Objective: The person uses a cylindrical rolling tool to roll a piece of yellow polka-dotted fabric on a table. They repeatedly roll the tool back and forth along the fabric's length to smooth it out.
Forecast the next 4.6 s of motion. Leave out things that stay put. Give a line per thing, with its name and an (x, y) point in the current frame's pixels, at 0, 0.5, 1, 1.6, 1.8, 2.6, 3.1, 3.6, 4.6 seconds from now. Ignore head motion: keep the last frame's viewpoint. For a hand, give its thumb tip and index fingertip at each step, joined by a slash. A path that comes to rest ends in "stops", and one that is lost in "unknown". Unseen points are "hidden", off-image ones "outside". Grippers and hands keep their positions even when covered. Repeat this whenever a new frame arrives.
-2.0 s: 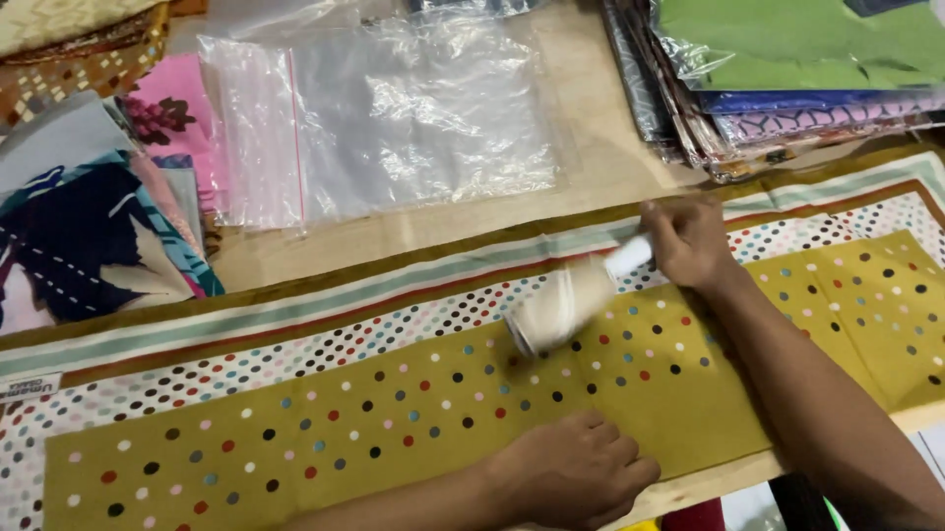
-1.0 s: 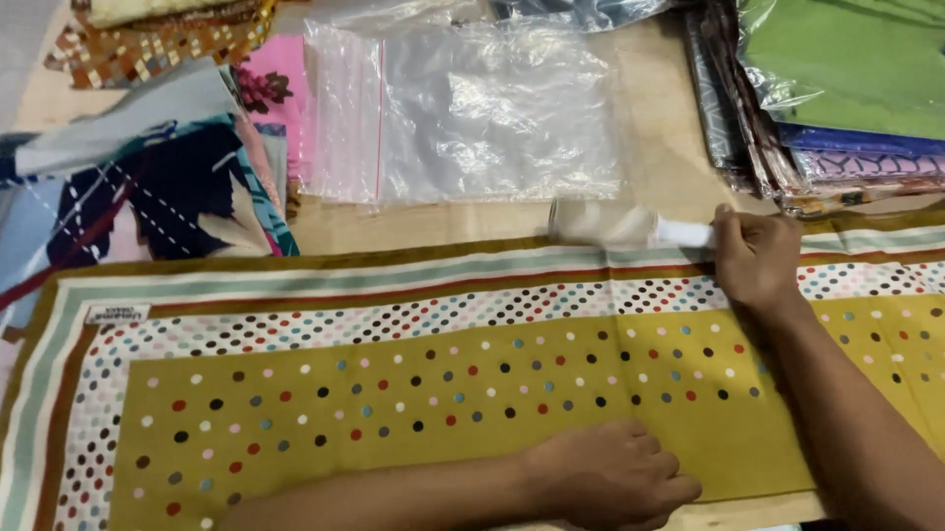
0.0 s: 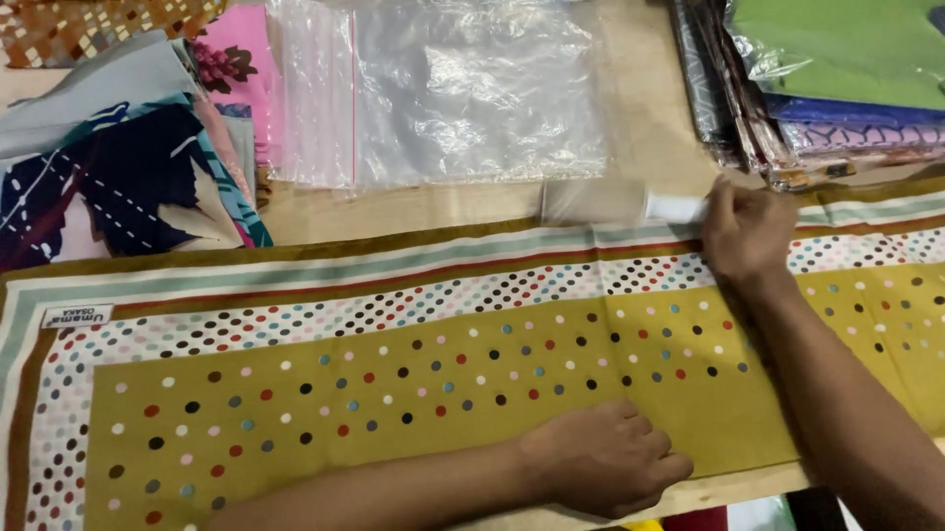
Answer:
lint roller with white handle: (613, 204) (630, 232) (635, 188) (615, 261) (610, 238) (627, 291) (620, 272) (622, 199) (644, 186)
right hand: (719, 184)/(708, 236) (740, 195)/(740, 241) (750, 171)/(742, 218) (704, 197)/(698, 231) (705, 199)/(704, 235) (711, 220)/(693, 247) (711, 206)/(707, 245) (732, 186)/(723, 230) (760, 173)/(749, 217)

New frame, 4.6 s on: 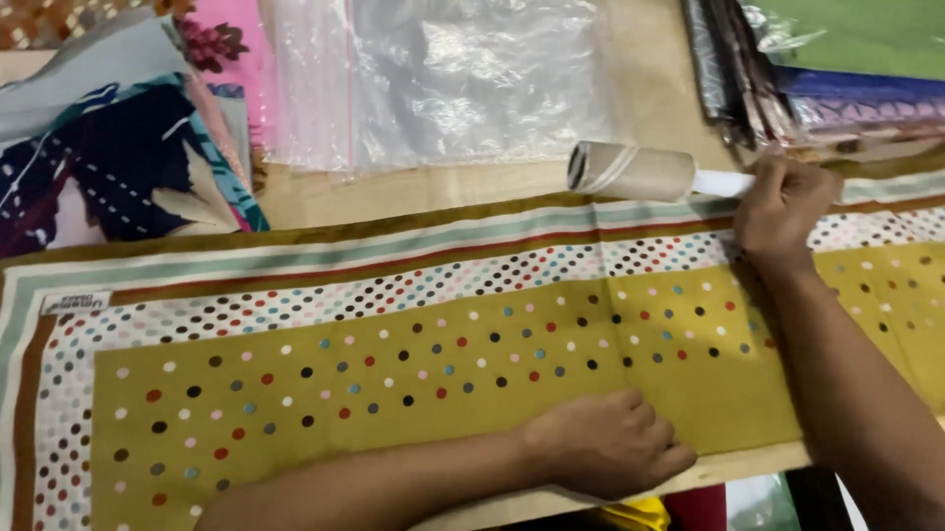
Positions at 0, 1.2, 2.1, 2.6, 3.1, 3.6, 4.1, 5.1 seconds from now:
lint roller with white handle: (651, 174) outside outside (892, 435) outside (926, 302) outside outside
left hand: (662, 471)/(656, 453) (672, 462)/(649, 453) (670, 456)/(648, 444) (667, 451)/(651, 446) (668, 455)/(651, 447) (654, 461)/(642, 449) (659, 469)/(637, 455) (651, 459)/(638, 455)
right hand: (768, 160)/(757, 205) outside outside outside outside outside outside outside

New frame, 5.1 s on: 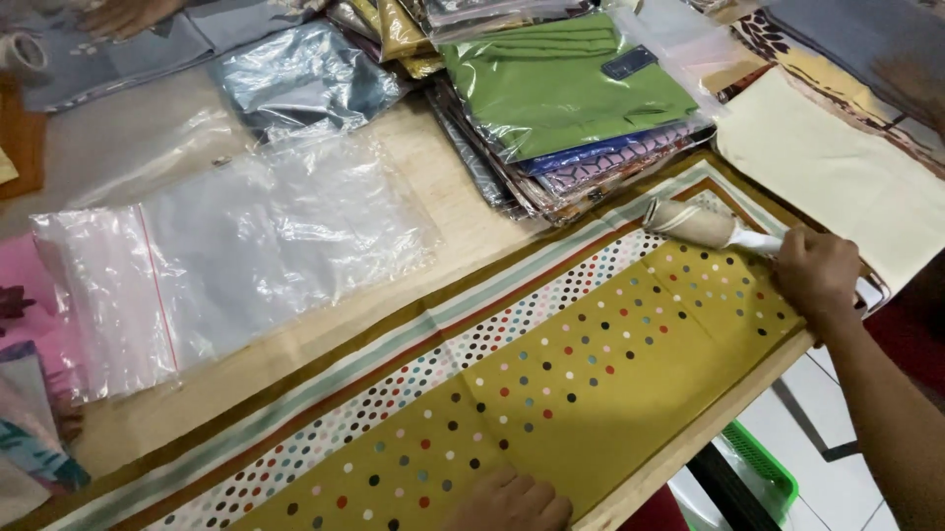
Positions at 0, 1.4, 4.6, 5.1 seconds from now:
lint roller with white handle: (704, 227) (730, 197) hidden hidden
left hand: (557, 508)/(547, 510) (560, 500)/(553, 502) outside outside
right hand: (799, 233)/(785, 269) (820, 231)/(805, 273) unknown

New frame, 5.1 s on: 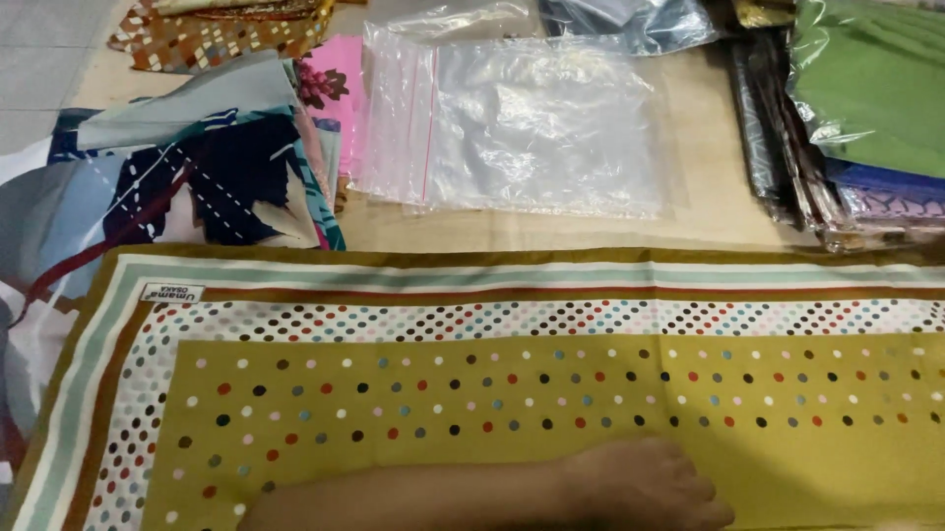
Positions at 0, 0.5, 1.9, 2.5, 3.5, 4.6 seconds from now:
left hand: (693, 524)/(691, 511) (711, 509)/(703, 494) (704, 503)/(686, 488) (703, 500)/(694, 487) (710, 501)/(696, 490) (698, 484)/(688, 475)

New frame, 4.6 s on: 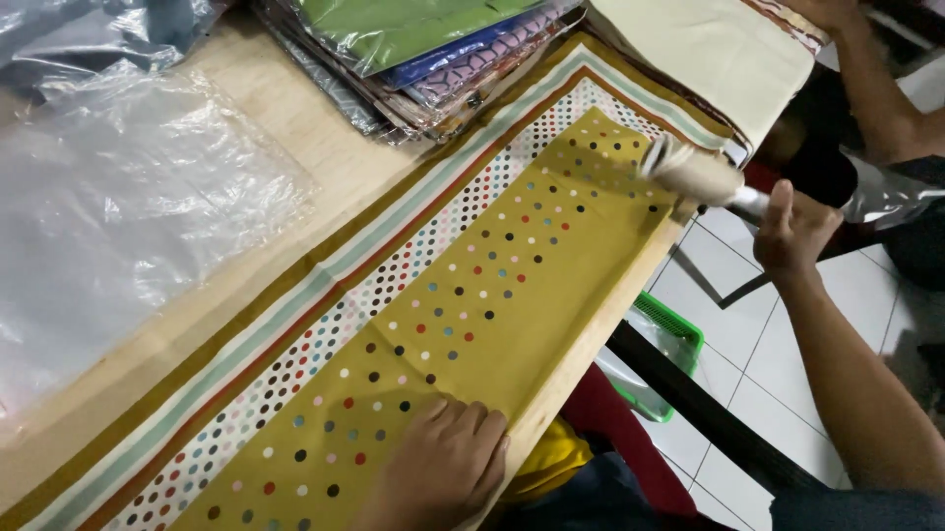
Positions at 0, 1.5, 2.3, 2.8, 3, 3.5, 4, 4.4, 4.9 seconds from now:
lint roller with white handle: (707, 178) (620, 139) (521, 271) (402, 331) (304, 280) (320, 325) (349, 412) (310, 471) (314, 477)
left hand: (506, 440)/(497, 436) (525, 436)/(509, 438) (537, 470)/(525, 464) (539, 473)/(528, 460) (544, 474)/(530, 464) (545, 460)/(532, 456) (554, 477)/(538, 467) (558, 475)/(542, 463) (561, 479)/(546, 463)
right hand: (783, 180)/(769, 221) (706, 147)/(708, 191) (610, 233)/(605, 238) (456, 244)/(465, 257) (398, 212)/(419, 254) (398, 248)/(418, 281) (412, 366)/(416, 324) (385, 411)/(393, 362) (369, 415)/(375, 363)

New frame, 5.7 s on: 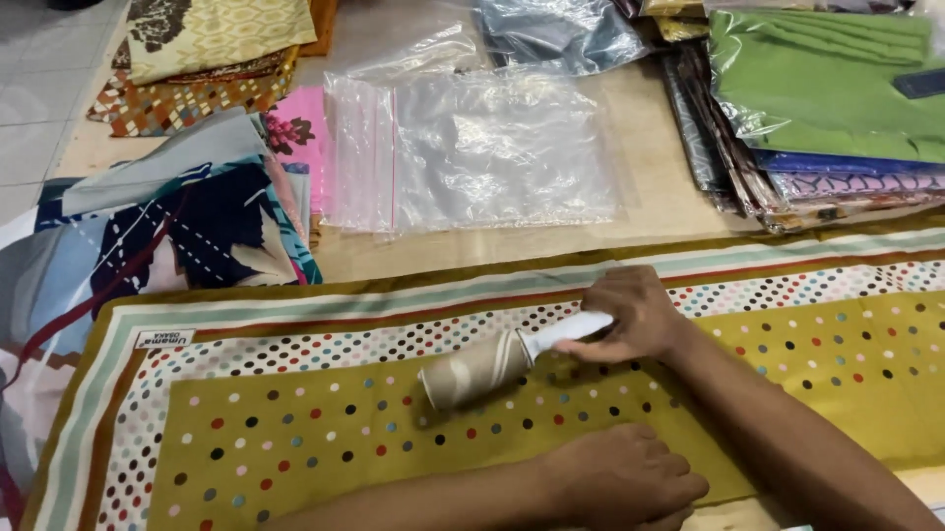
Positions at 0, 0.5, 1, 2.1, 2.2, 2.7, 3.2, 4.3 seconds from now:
lint roller with white handle: (495, 361) (497, 357) (487, 298) (485, 326) (484, 273) (490, 308) (493, 324) (492, 267)
right hand: (559, 344)/(592, 327) (576, 291)/(592, 321) (584, 271)/(589, 312) (585, 269)/(588, 309) (592, 260)/(590, 299) (598, 271)/(588, 291) (588, 278)/(596, 307) (593, 256)/(596, 298)

